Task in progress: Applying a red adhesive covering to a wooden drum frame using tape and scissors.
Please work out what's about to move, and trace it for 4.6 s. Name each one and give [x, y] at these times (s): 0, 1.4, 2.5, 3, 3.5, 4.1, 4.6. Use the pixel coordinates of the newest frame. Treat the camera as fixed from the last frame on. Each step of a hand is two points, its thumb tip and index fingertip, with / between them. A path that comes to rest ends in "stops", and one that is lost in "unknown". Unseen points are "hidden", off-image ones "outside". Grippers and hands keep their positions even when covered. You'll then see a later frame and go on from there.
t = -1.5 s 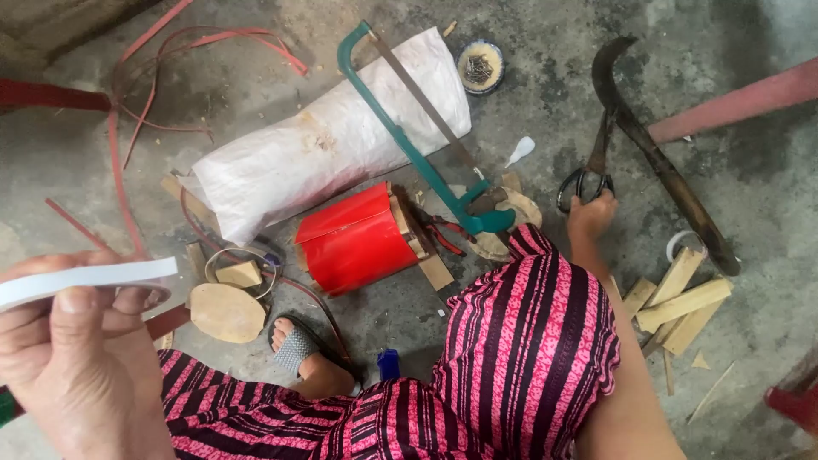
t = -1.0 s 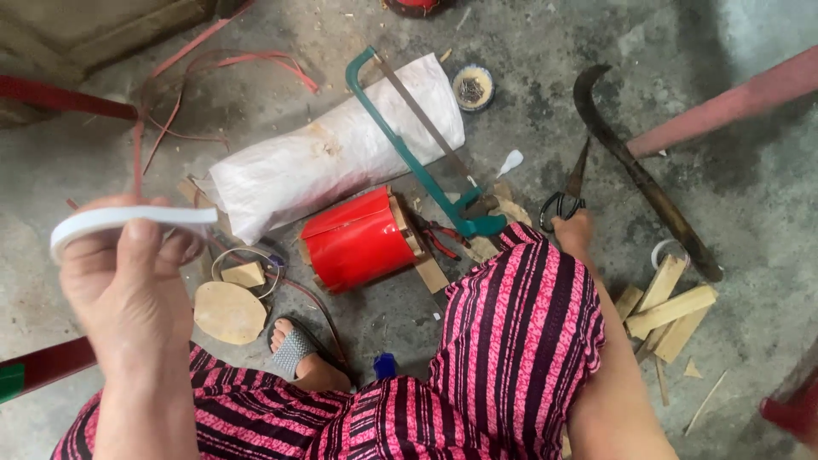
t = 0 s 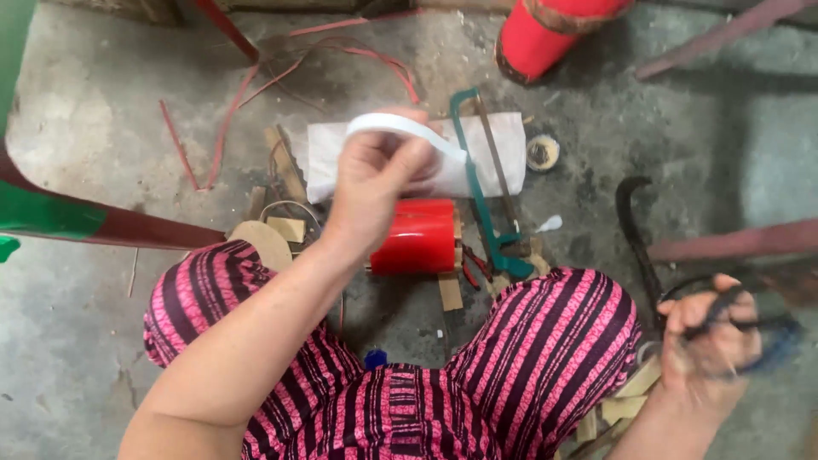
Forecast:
white double-sided tape roll: [399, 135] [396, 168] [442, 194] [510, 201] [469, 200] [458, 198] [435, 151]
large black-handled scissors: [754, 307] [460, 242] [599, 221] [624, 218] [615, 211] [591, 216] [544, 242]
left hand: [421, 145]/[423, 122] [440, 188]/[441, 167] [452, 196]/[459, 188] [467, 226]/[475, 216] [468, 237]/[472, 229] [468, 232]/[467, 226] [443, 196]/[443, 188]
right hand: [729, 325]/[721, 282] [466, 334]/[422, 260] [479, 236]/[519, 204] [533, 221]/[573, 197] [519, 223]/[547, 204] [506, 230]/[534, 208] [509, 286]/[531, 222]

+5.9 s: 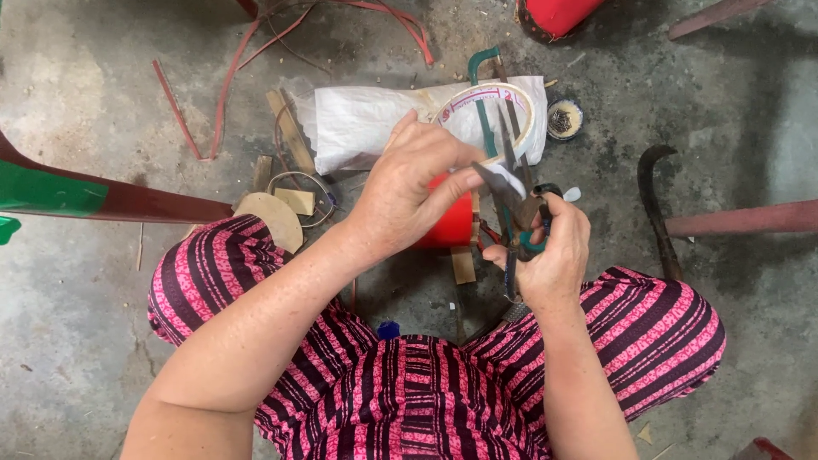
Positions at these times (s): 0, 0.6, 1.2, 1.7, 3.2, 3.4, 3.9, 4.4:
white double-sided tape roll: [487, 121] [485, 121] [482, 117] [465, 123] [403, 168] [404, 164] [412, 162] [255, 97]
large black-handled scissors: [521, 211] [519, 208] [521, 209] [521, 206] [459, 221] [459, 218] [463, 216] [544, 202]
left hand: [479, 173]/[485, 166] [482, 172]/[486, 162] [480, 168]/[483, 160] [473, 168]/[461, 173] [415, 166]/[418, 181] [416, 163]/[416, 179] [417, 161]/[412, 174] [232, 105]/[234, 114]
right hand: [479, 257]/[540, 202] [482, 253]/[530, 210] [482, 246]/[536, 223] [487, 246]/[538, 221] [470, 263]/[433, 252] [469, 259]/[435, 252] [479, 261]/[432, 256] [514, 226]/[524, 220]

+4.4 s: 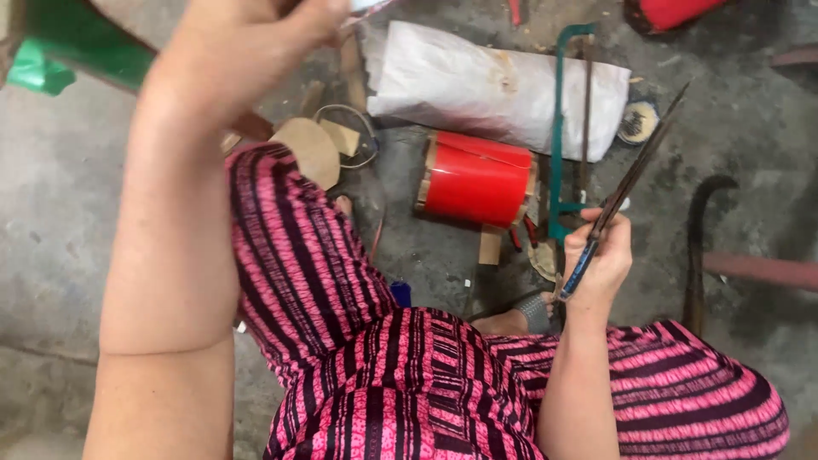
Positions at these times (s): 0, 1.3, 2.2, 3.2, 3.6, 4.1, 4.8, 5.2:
large black-handled scissors: [613, 204] [601, 204] [616, 218] [615, 219] [592, 225] [582, 216] [610, 254] [578, 228]
small white piece of tape: hidden [508, 163] hidden [506, 178] [506, 186] [487, 170] [461, 148] [481, 165]
left hand: [341, 8]/[332, 22] [387, 140]/[399, 114] [519, 170]/[511, 163] [506, 169]/[506, 159] [512, 169]/[502, 169] [530, 181]/[523, 182] [456, 148]/[454, 149] [474, 163]/[472, 162]
right hand: [574, 222]/[584, 218] [542, 219]/[605, 203] [544, 224]/[591, 214] [545, 230]/[586, 216] [526, 234]/[579, 223] [492, 234]/[545, 216] [575, 269]/[578, 290] [597, 242]/[599, 251]

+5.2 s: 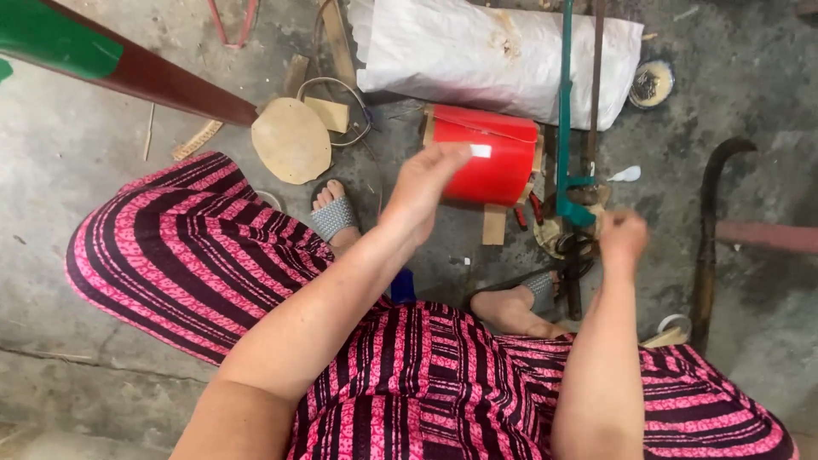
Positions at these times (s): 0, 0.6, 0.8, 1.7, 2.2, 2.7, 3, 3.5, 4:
small white piece of tape: [481, 151] [507, 187] [510, 187] [532, 182] [534, 179] [535, 185] [538, 177] [537, 183] [522, 187]
left hand: [472, 150]/[471, 147] [500, 174]/[507, 179] [500, 178]/[509, 183] [502, 185]/[521, 185] [507, 189]/[525, 183] [508, 192]/[529, 184] [504, 191]/[529, 182] [508, 193]/[530, 183] [511, 201]/[513, 187]
right hand: [606, 220]/[608, 229] [515, 197]/[518, 177] [516, 196]/[515, 183] [534, 189]/[529, 187] [537, 188]/[534, 185] [545, 187]/[540, 183] [541, 183]/[538, 180] [548, 188]/[544, 185] [527, 197]/[518, 188]

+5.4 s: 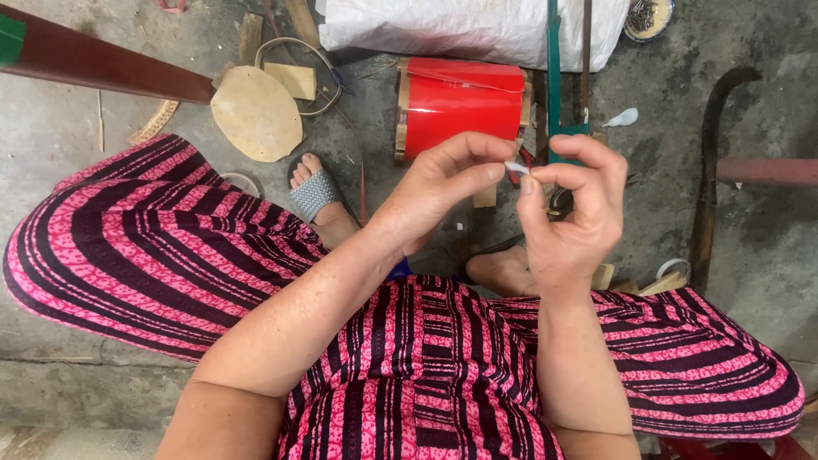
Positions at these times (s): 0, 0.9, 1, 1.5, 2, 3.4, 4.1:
left hand: [500, 167]/[510, 150] [506, 178]/[512, 173] [507, 178]/[513, 173] [509, 180]/[516, 173] [507, 172]/[515, 169] [506, 171]/[512, 164] [506, 170]/[510, 162]
right hand: [526, 171]/[535, 173] [525, 169]/[519, 184] [525, 169]/[519, 183] [518, 171]/[518, 183] [516, 171]/[514, 180] stops

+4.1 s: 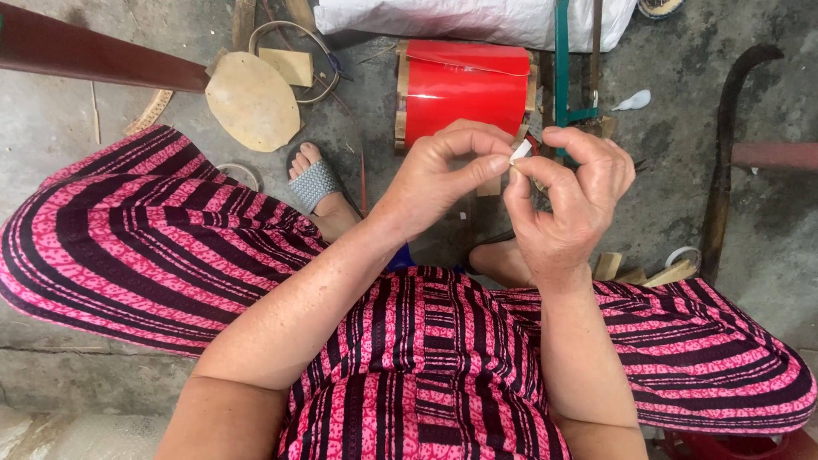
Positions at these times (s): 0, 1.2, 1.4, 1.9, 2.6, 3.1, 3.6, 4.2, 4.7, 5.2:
small white piece of tape: [520, 151] [520, 150] [520, 151] [519, 150] [518, 150] [517, 150] [518, 151] [513, 168] stops
right hand: [519, 159]/[518, 166] [519, 156]/[516, 164] [518, 155]/[516, 164] [518, 156]/[517, 164] [517, 156]/[514, 165] [515, 155]/[514, 163] [514, 156]/[514, 164] [513, 174]/[513, 179] [525, 176]/[529, 178] [525, 173]/[529, 177]

